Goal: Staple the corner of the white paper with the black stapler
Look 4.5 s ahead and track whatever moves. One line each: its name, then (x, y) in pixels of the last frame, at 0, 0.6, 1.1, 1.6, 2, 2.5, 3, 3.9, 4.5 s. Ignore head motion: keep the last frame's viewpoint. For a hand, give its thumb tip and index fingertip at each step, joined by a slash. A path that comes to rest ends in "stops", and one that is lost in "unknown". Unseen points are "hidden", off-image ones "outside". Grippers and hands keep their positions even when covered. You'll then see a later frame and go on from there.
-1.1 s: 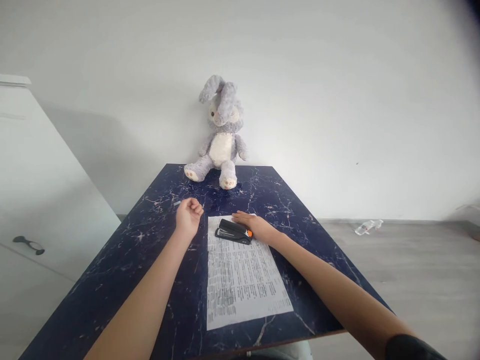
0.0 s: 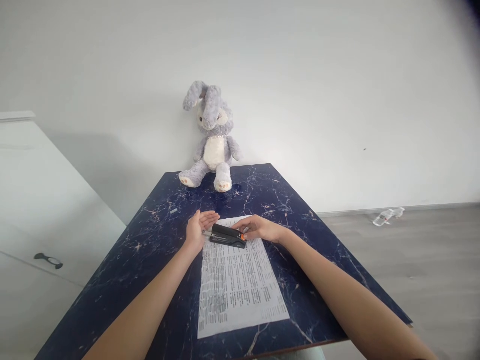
black stapler with orange button: (229, 236) (230, 217) (239, 215) (235, 233) (237, 236) (237, 231) (235, 232) (236, 225) (235, 225)
small strip of staples: (173, 211) (173, 211) (173, 211) (173, 211) (173, 211) hidden hidden (216, 225) (217, 226)
small strip of staples: hidden hidden hidden hidden (231, 225) (269, 206) stops
left hand: (201, 209)/(214, 213) (204, 207)/(215, 209) (212, 216)/(211, 208) (225, 218)/(224, 212) (225, 221)/(227, 210) (177, 221)/(182, 213) (183, 220)/(189, 212) (224, 228)/(226, 223) (226, 230)/(226, 227)
right hand: (242, 239)/(232, 232) (241, 223)/(225, 219) (245, 220)/(238, 214) (229, 238)/(226, 226) (238, 222)/(232, 222) (275, 206)/(271, 206) (237, 227)/(233, 221) (240, 232)/(237, 226) (241, 233)/(237, 226)

